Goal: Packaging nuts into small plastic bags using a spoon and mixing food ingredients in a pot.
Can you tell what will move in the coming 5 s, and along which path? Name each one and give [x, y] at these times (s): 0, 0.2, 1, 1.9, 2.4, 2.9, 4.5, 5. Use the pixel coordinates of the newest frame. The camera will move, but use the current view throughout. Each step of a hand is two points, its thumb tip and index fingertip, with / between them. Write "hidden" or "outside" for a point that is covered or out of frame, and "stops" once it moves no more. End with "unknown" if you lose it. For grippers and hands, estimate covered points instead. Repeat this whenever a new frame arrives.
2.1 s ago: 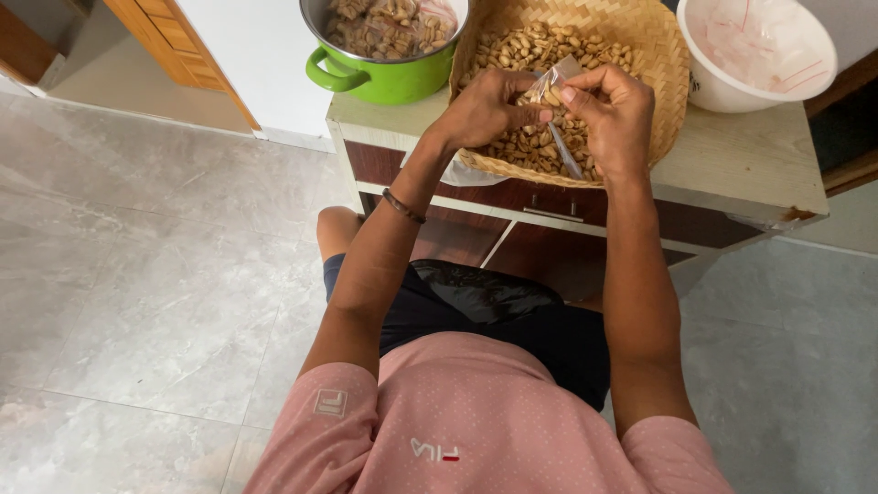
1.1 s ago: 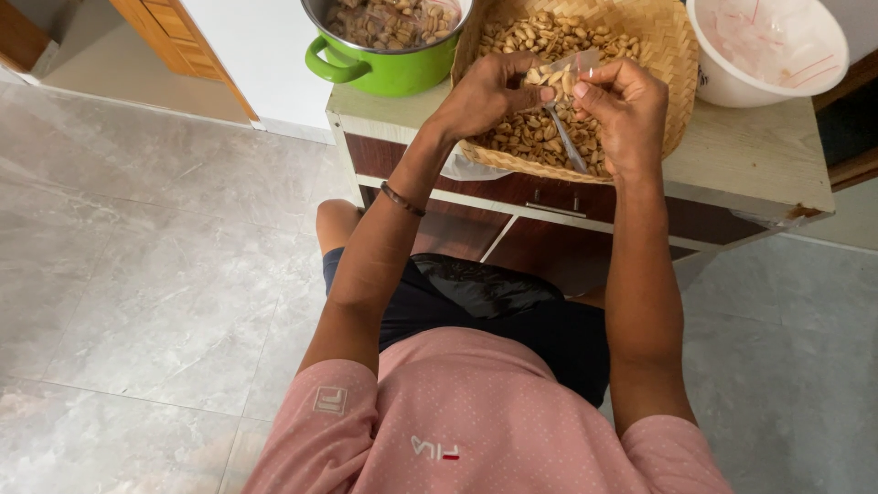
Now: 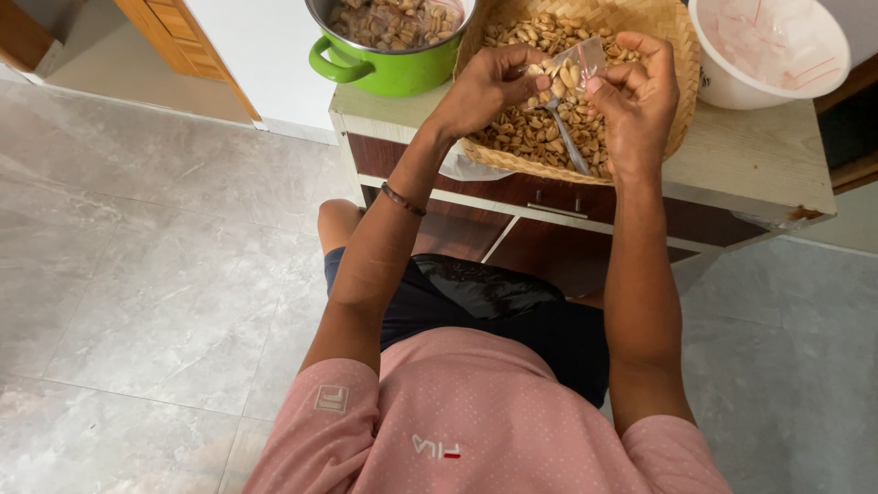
small clear plastic bag of nuts: [567, 71] [560, 86] [561, 72] outside outside [416, 20] hidden hidden
left hand: [552, 80]/[553, 83] [555, 95]/[556, 97] [545, 78]/[549, 76] outside [385, 17]/outside [409, 45]/[426, 41] [458, 30]/outside [456, 31]/[431, 11]
right hand: [587, 77]/[619, 39] [575, 79]/[610, 31] [660, 56]/[683, 35] [677, 100]/[664, 98] [683, 107]/[668, 107] [682, 107]/[664, 111] [749, 51]/[791, 19] unknown

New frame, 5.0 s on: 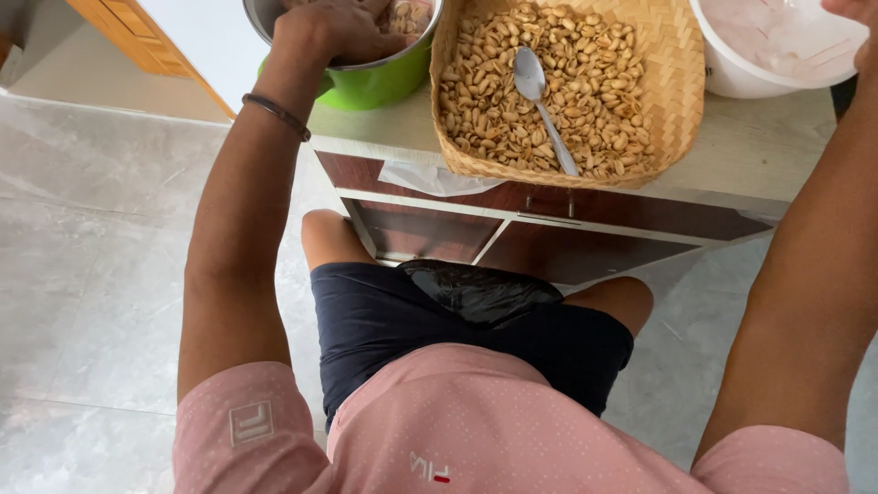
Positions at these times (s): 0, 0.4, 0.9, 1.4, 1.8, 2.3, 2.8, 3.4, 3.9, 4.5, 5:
small clear plastic zip bag: hidden [682, 31] [556, 32] [532, 44] [539, 63] [538, 73] [534, 69] [533, 79] [510, 106] [534, 59] [525, 60]

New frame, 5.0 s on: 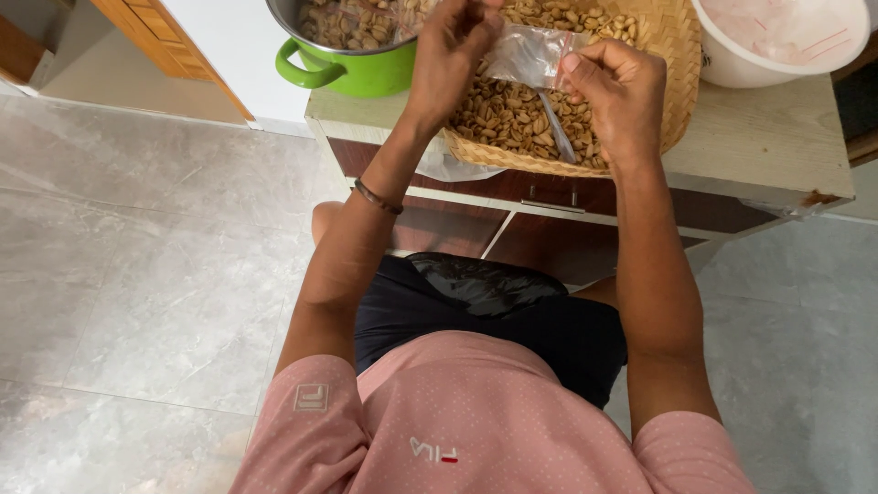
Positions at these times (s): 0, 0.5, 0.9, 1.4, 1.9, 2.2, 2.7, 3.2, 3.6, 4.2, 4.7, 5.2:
small clear plastic zip bag: [528, 56] [532, 77] [531, 81] [522, 71] [492, 20] [503, 28] [507, 36] [511, 42] [510, 42] [520, 56] [524, 66] [510, 53]
metal spoon: [549, 110] [549, 110] [549, 110] [549, 110] [548, 104] [573, 68] [608, 78] [590, 110] [598, 96] [624, 30] [574, 23] [584, 52]
left hand: [497, 27]/[499, 11] [543, 109]/[563, 31] [544, 115]/[563, 31] [544, 90]/[553, 30] [514, 37]/outside [520, 46]/[502, 8] [524, 50]/[508, 18] [526, 54]/[512, 21] [529, 57]/[514, 21] [536, 80]/[530, 14] [530, 90]/[535, 18] [521, 77]/[522, 8]
right hand: [564, 59]/[562, 70] [574, 48]/[550, 84] [574, 48]/[549, 88] [572, 46]/[554, 64] [556, 138]/[579, 139] [623, 80]/[608, 67] [685, 50]/[657, 60] [648, 58]/[618, 85] [678, 51]/[649, 69] outside/[695, 8] outside outside

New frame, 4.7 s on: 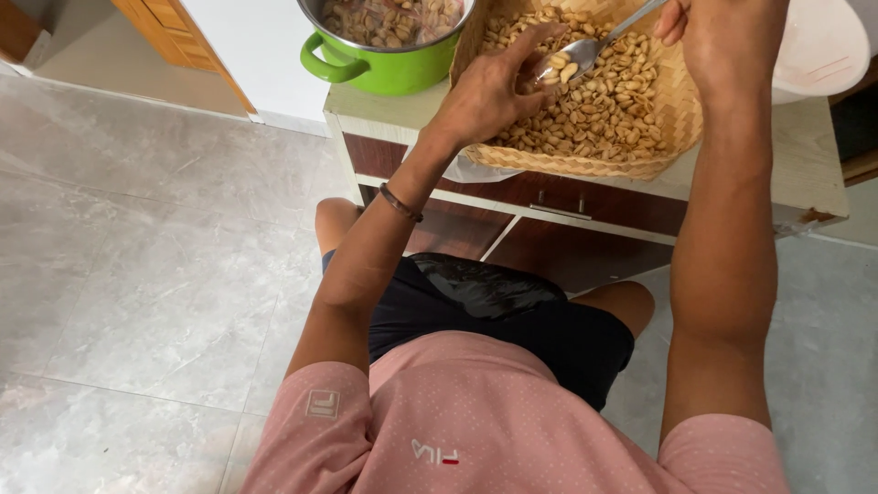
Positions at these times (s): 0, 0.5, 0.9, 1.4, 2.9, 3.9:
small clear plastic zip bag: [543, 73] [531, 60] [532, 72] [523, 70] [554, 72] [555, 72]
metal spoon: [615, 32] [626, 60] [567, 133] stops
left hand: [547, 97]/[558, 27] [540, 84]/[547, 17] [543, 94]/[552, 24] [533, 97]/[550, 35] [545, 72]/[554, 31] [546, 77]/[555, 58]
right hand: outside/[669, 12] [703, 2]/[682, 14] [625, 87]/[617, 91] [523, 83]/[530, 83] [562, 64]/[582, 27] [572, 58]/[590, 20]

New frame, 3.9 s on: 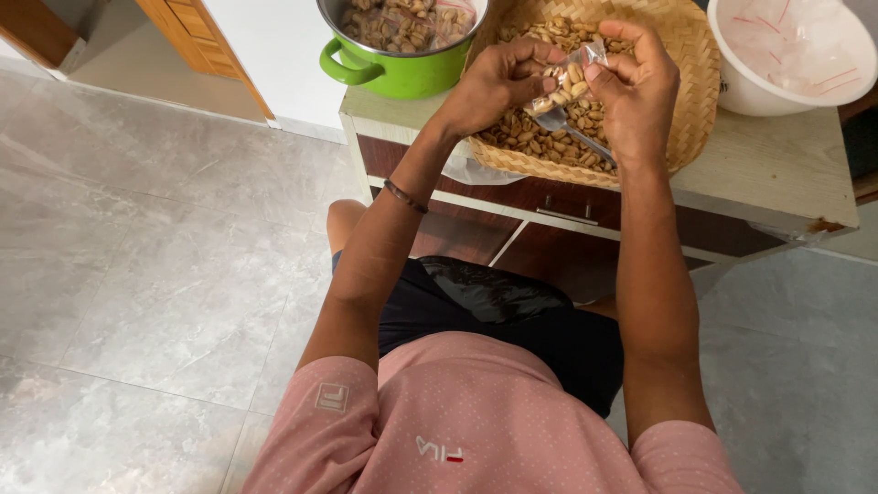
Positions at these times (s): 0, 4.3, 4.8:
small clear plastic zip bag: [567, 78] [413, 15] [410, 31]
left hand: [558, 83]/[567, 65] [390, 30]/[409, 27] [389, 28]/[402, 20]

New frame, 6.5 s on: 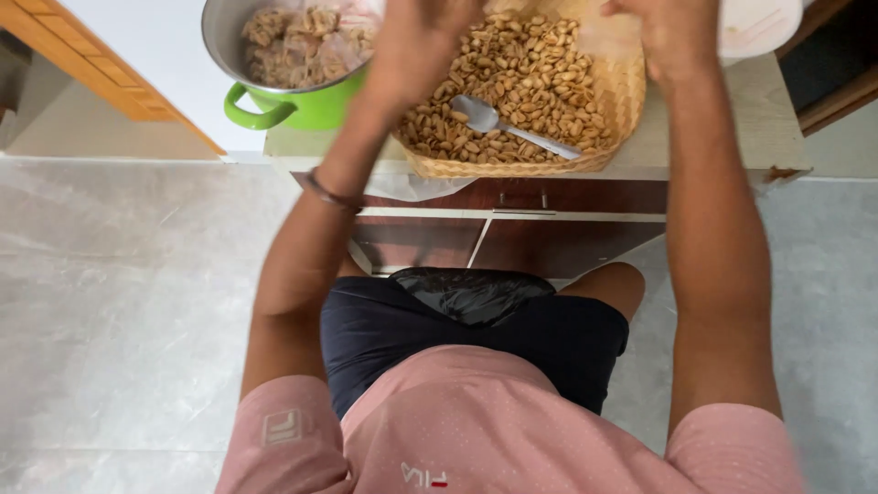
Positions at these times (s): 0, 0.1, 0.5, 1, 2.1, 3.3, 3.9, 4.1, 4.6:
small clear plastic zip bag: hidden [559, 52] [508, 63] [497, 79] [495, 68] [490, 79] [493, 82] stops
left hand: outside [525, 10]/outside [486, 41]/[479, 43] [496, 38]/[491, 53] [494, 85]/[507, 15] [493, 99]/[487, 73] [501, 100]/[490, 73] [497, 104]/[489, 77] [519, 119]/[509, 54]

